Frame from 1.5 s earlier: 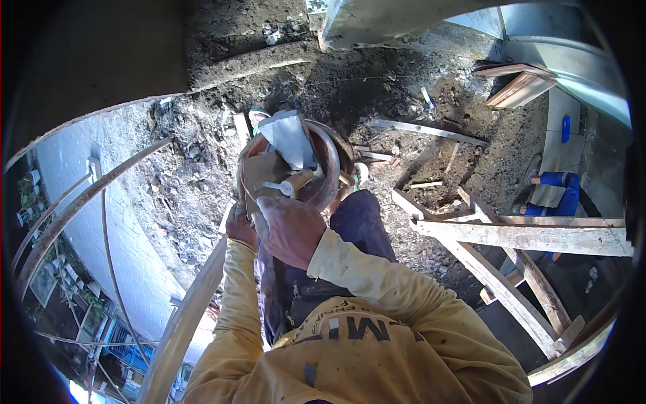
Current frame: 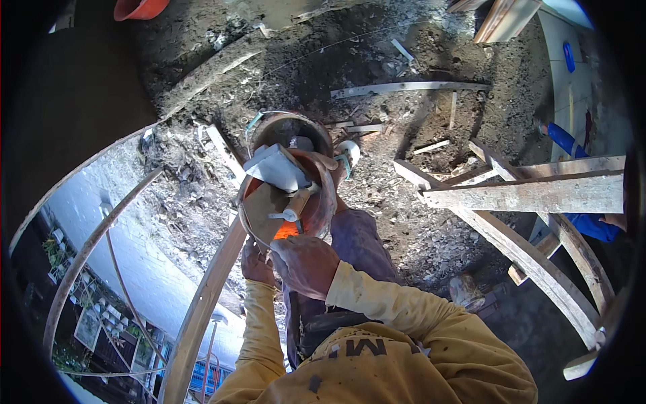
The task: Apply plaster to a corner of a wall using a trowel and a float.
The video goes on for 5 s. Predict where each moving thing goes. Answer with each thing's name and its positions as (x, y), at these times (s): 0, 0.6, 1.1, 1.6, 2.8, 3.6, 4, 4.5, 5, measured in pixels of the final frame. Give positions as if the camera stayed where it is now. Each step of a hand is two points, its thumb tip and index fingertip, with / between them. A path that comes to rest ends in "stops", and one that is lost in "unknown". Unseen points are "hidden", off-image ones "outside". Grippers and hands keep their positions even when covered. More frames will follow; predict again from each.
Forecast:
red bucket with plastering floats: (288, 198) (405, 128) (434, 121) (406, 109) stops
red mortar bucket with green grip: (290, 136) (290, 136) (298, 147) (291, 144) (295, 139) (309, 134) (284, 142) (286, 148) (287, 140)
steel trowel with wooden handle: (306, 147) (306, 147) (306, 147) (304, 150) (307, 139) (390, 36) (342, 55) (354, 63) (327, 57)
left hand: (255, 246)/(256, 235) (262, 228)/(262, 226) (281, 180)/(267, 181) (277, 164)/(272, 169) (283, 162)/(279, 161) (285, 150)/(281, 154) (262, 169)/(262, 175) (261, 176)/(257, 182) (263, 171)/(262, 176)
right hand: (280, 257)/(285, 251) (423, 149)/(424, 148) (462, 134)/(460, 132) (316, 167)/(317, 158) (321, 154)/(324, 146) (374, 55)/(382, 54) (338, 80)/(345, 70) (345, 90)/(355, 83) (329, 86)/(334, 75)

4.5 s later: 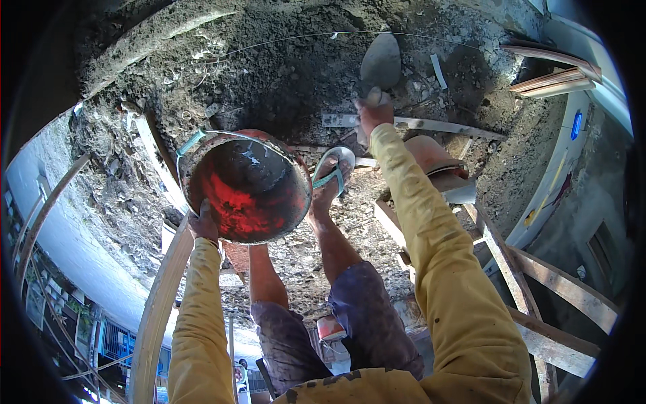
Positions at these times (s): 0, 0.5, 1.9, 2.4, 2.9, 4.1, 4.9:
red mortar bucket with green grip: (248, 187) (252, 182) (253, 182) (249, 185) (248, 183) (258, 177) (235, 296)
steel trowel with wooden handle: (381, 66) (344, 44) (335, 31) (314, 91) (307, 4) (381, 35) (255, 248)
left hand: (206, 198)/(201, 200) (210, 194)/(208, 195) (216, 189)/(213, 193) (213, 192)/(208, 192) (213, 191)/(210, 190) (223, 185)/(220, 184) (223, 282)/(214, 255)
right hand: (356, 101)/(370, 93) (335, 90)/(347, 74) (328, 76)/(341, 64) (352, 140)/(357, 121) (351, 23)/(352, 22) (411, 47)/(416, 49) (309, 236)/(312, 220)

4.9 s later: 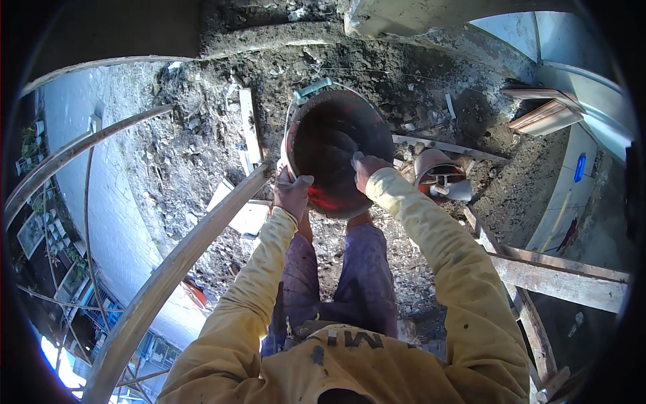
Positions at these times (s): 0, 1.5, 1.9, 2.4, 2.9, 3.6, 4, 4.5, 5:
red mortar bucket with green grip: (338, 151) (272, 265) (241, 273) (249, 288) (245, 261) (251, 259) (248, 266) (227, 273) (188, 275)
steel trowel with wooden handle: (343, 146) (258, 194) (260, 239) (295, 192) (276, 226) (288, 225) (294, 195) hidden hidden
left hand: (309, 177)/(308, 161) (226, 285)/(225, 266) (193, 286)/(186, 259) (194, 300)/(184, 278) (194, 279)/(187, 255) (196, 277)/(186, 251) (202, 264)/(193, 266) (203, 284)/(197, 239) (168, 287)/(158, 228)
right hand: (359, 170)/(361, 163) (295, 223)/(300, 206) (313, 271)/(308, 250) (315, 243)/(326, 218) (316, 266)/(316, 248) (322, 260)/(326, 236) (325, 232)/(331, 217) (353, 207)/(372, 169) (312, 260)/(325, 226)

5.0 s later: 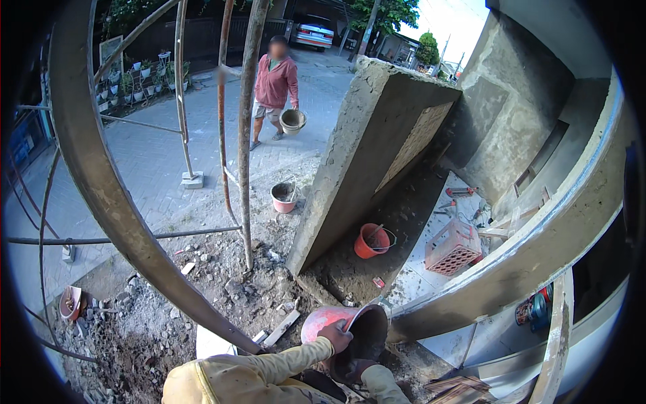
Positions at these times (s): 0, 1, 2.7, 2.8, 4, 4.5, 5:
red mortar bucket with green grip: (348, 339) (354, 345) (363, 347) (361, 348) (406, 373) (389, 376) (389, 371)
steel trowel with wooden handle: hidden (350, 360) (354, 361) (354, 359) (401, 363) (411, 372) (438, 352)
left hand: (351, 336)/(348, 326) (354, 337)/(350, 333) (359, 340)/(352, 336) (358, 339)/(350, 336) (392, 366)/(394, 361) (374, 376)/(373, 369) (376, 373)/(375, 370)
right hand: (347, 372)/(354, 366) (353, 382)/(353, 369) (364, 383)/(364, 373) (365, 381)/(367, 371) (405, 386)/(410, 380) (432, 384)/(432, 376) (449, 374)/(451, 366)

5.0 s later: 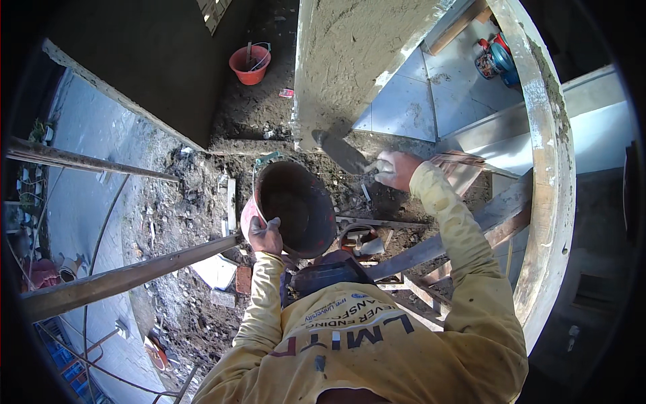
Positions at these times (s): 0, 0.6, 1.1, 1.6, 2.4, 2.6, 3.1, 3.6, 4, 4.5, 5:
red mortar bucket with green grip: (291, 208) (305, 200) (294, 214) (315, 206) (290, 209) (302, 205) (294, 209) (278, 214) (304, 211) (292, 214) (293, 212)
steel trowel with wooden handle: (343, 154) (316, 184) (345, 129) (328, 199) (344, 127) (329, 208) (304, 194) (328, 133) (316, 195) (372, 30) (323, 197)
left hand: (275, 221)/(271, 217) (284, 212)/(278, 207) (279, 229)/(273, 219) (301, 220)/(292, 226) (275, 222)/(269, 218) (288, 219)/(280, 223) (267, 220)/(261, 210) (261, 223)/(256, 215) (279, 220)/(272, 221) (262, 223)/(258, 208) (283, 225)/(271, 229)
right hand: (378, 180)/(379, 166) (355, 197)/(353, 187) (366, 160)/(373, 149) (351, 209)/(352, 205) (391, 160)/(390, 139) (357, 208)/(357, 203) (354, 206)/(352, 189) (367, 167)/(368, 151) (349, 214)/(349, 203) (408, 95)/(407, 84) (347, 216)/(346, 208)

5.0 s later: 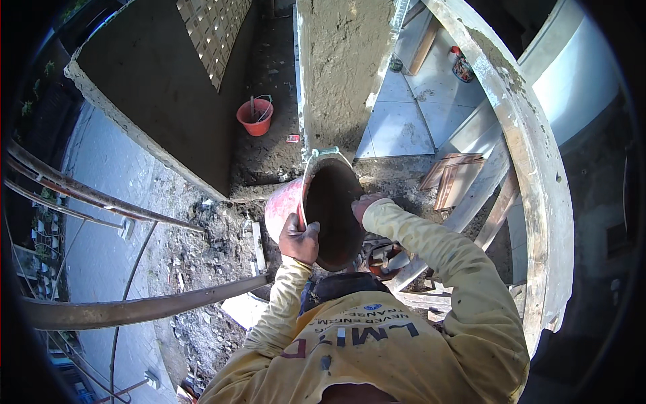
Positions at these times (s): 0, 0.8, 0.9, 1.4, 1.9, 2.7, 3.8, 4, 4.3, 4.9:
red mortar bucket with green grip: (319, 211) (312, 219) (308, 218) (322, 212) (307, 223) (321, 207) (315, 207) (327, 206) (337, 206) (312, 228)
steel trowel with wooden handle: (341, 204) (357, 53) (380, 17) (338, 200) (330, 131) (344, 194) (353, 135) (352, 195) (341, 181) (417, 93)
left hand: (312, 225)/(303, 229) (287, 231)/(280, 214) (283, 231)/(277, 215) (308, 225)/(301, 226) (282, 231)/(279, 219) (308, 219)/(299, 222) (291, 216)/(287, 203) (314, 217)/(307, 216) (307, 213)/(304, 204) (300, 231)/(292, 225)
right hand: (364, 215)/(362, 210) (408, 77)/(406, 78) (423, 58)/(420, 58) (360, 214)/(356, 206) (398, 133)/(388, 117) (364, 211)/(365, 204) (406, 152)/(400, 135) (378, 216)/(377, 206) (377, 202)/(377, 187) (426, 102)/(423, 96)

